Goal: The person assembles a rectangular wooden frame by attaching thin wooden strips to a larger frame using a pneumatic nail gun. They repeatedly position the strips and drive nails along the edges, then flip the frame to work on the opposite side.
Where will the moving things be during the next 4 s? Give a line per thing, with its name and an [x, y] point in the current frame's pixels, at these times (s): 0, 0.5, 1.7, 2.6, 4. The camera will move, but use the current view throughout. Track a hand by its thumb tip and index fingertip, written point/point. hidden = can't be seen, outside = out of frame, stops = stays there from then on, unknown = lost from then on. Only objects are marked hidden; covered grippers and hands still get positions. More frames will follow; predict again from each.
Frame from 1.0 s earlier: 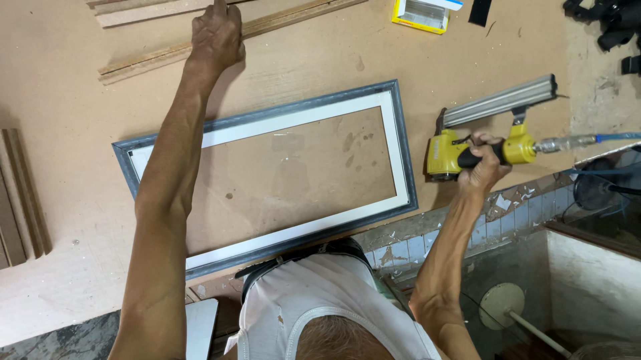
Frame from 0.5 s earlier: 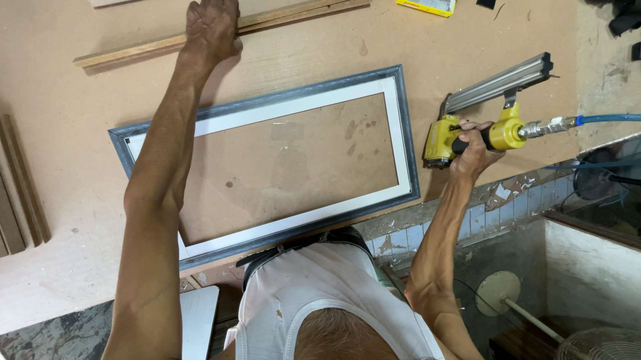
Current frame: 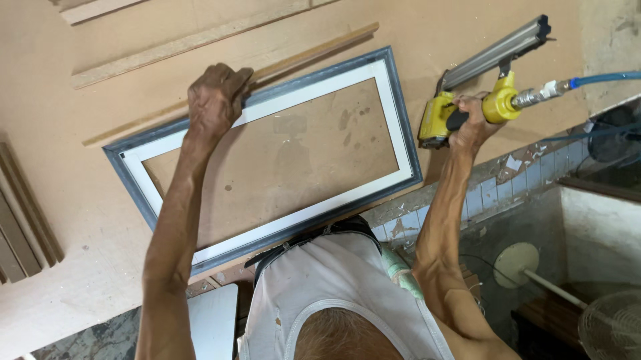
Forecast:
yellow pneumatic nail gun: [475, 102] [473, 104] [467, 108] [408, 109] [301, 141]
thin wooden strip: [232, 86] [253, 110] [251, 111] [246, 114] [248, 105]
left hand: [249, 82]/[245, 70] [262, 114]/[264, 103] [307, 95]/[307, 87] [310, 95]/[309, 87] [249, 109]/[243, 105]
right hand: [469, 100]/[480, 96] [468, 99]/[477, 100] [463, 111]/[471, 108] [406, 119]/[410, 123] [302, 153]/[304, 147]

